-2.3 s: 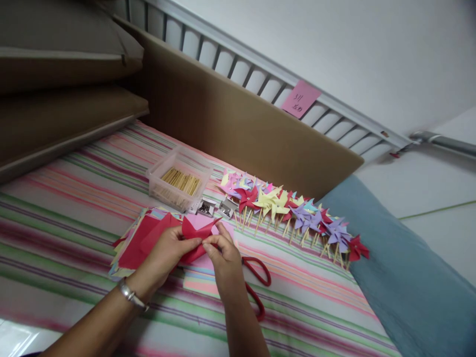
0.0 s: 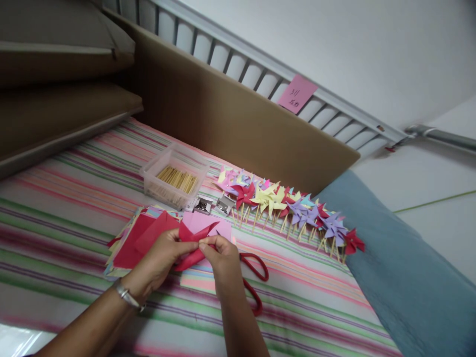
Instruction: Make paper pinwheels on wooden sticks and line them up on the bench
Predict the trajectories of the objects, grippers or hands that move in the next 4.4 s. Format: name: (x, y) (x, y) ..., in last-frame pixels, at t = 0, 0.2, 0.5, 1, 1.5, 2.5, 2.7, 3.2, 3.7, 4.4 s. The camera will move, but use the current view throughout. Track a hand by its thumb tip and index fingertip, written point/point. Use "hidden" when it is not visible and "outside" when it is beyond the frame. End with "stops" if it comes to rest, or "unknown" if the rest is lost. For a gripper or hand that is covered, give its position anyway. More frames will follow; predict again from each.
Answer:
red paper pinwheel: (193, 243) (194, 242) (195, 242) (195, 238) (142, 199) (88, 179) (109, 188) (187, 250) (200, 250) (190, 247)
wooden stick: hidden hidden hidden hidden hidden hidden (180, 162) (206, 226) (206, 234) (198, 239)
left hand: (203, 241)/(200, 241) (204, 241)/(200, 242) (204, 241)/(200, 240) (203, 240)/(202, 238) (148, 201)/(150, 200) (95, 180)/(93, 176) (114, 189)/(115, 186) (186, 243)/(184, 249) (197, 242)/(197, 247) (183, 238)/(191, 240)
right hand: (201, 243)/(200, 243) (202, 243)/(200, 243) (202, 241)/(202, 241) (204, 244)/(203, 236) (215, 206)/(213, 204) (166, 172)/(168, 171) (176, 160)/(171, 164) (207, 234)/(203, 233) (210, 239)/(205, 239) (200, 243)/(197, 241)

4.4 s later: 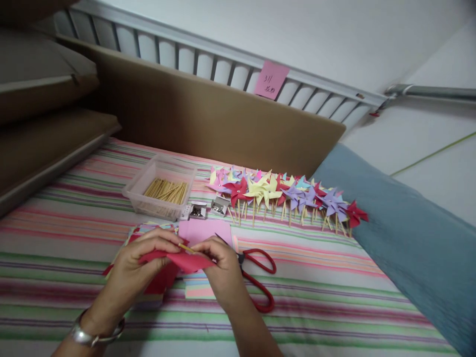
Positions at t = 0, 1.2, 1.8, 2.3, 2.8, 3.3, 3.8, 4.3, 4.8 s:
right hand: (193, 253)/(188, 253) (194, 258)/(184, 248) (196, 256)/(185, 252) (197, 257)/(186, 254) (199, 259)/(182, 250) (199, 263)/(181, 250) (198, 261)/(181, 250) (194, 257)/(181, 251) (199, 265)/(182, 250)

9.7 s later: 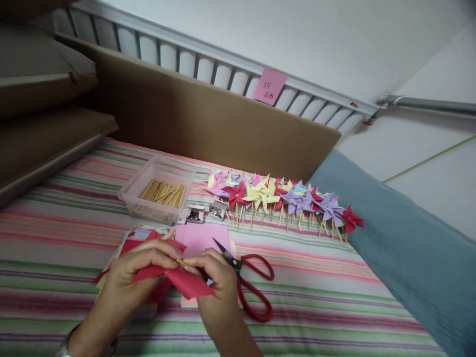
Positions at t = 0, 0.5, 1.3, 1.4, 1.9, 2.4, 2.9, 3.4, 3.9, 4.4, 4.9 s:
red paper pinwheel: (180, 279) (180, 279) (180, 279) (180, 279) (178, 269) (158, 244) (139, 232) (150, 223) (142, 221) (158, 211) (145, 216)
wooden stick: (184, 264) (184, 265) (185, 266) (185, 266) (188, 259) (189, 254) (173, 251) (179, 248) (175, 246) (186, 243) (180, 249)
left hand: (171, 266)/(178, 270) (170, 265)/(178, 270) (169, 264)/(178, 272) (170, 264)/(177, 271) (168, 263)/(174, 265) (161, 243)/(154, 236) (134, 230)/(129, 226) (107, 225)/(104, 197) (106, 229)/(118, 219) (148, 240)/(150, 225) (131, 231)/(128, 228)
right hand: (190, 265)/(179, 265) (188, 266)/(179, 266) (188, 268)/(178, 265) (187, 268)/(178, 265) (195, 265)/(187, 261) (195, 257)/(189, 258) (192, 262)/(188, 268) (194, 260)/(192, 267) (192, 260)/(191, 267) (194, 256)/(194, 261) (190, 258)/(190, 265)

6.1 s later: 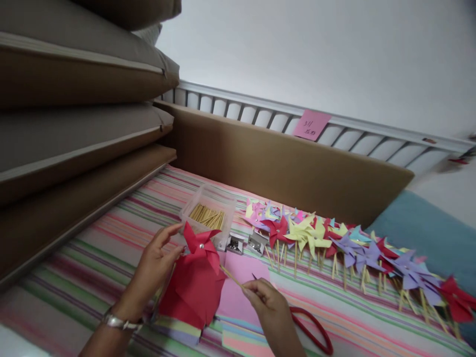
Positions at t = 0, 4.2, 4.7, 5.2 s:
red paper pinwheel: (202, 246) (396, 265) (382, 269) (382, 269)
wooden stick: (232, 279) (381, 297) (373, 295) (373, 295)
right hand: (243, 286)/(242, 295) (374, 309)/(374, 306) outside/(347, 354) (226, 289)/(224, 282)

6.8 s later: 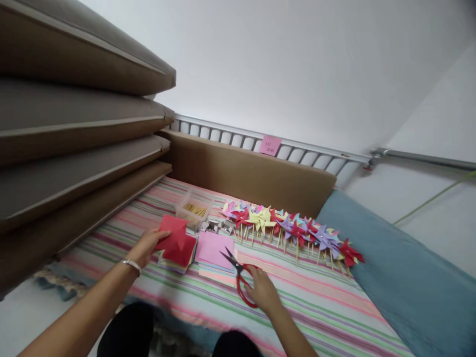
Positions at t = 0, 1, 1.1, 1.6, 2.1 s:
red paper square: (173, 234) (174, 294) (181, 288) (182, 285) (176, 281)
red-handled scissors: (241, 272) (213, 310) (220, 307) (224, 328) outside
left hand: (172, 232)/(173, 234) (156, 302)/(163, 292) (154, 301)/(160, 296) (176, 305)/(176, 301) (172, 299)/(171, 297)
right hand: (249, 283)/(246, 267) (188, 320)/(205, 285) (195, 316)/(213, 282) (198, 340)/(209, 298) outside

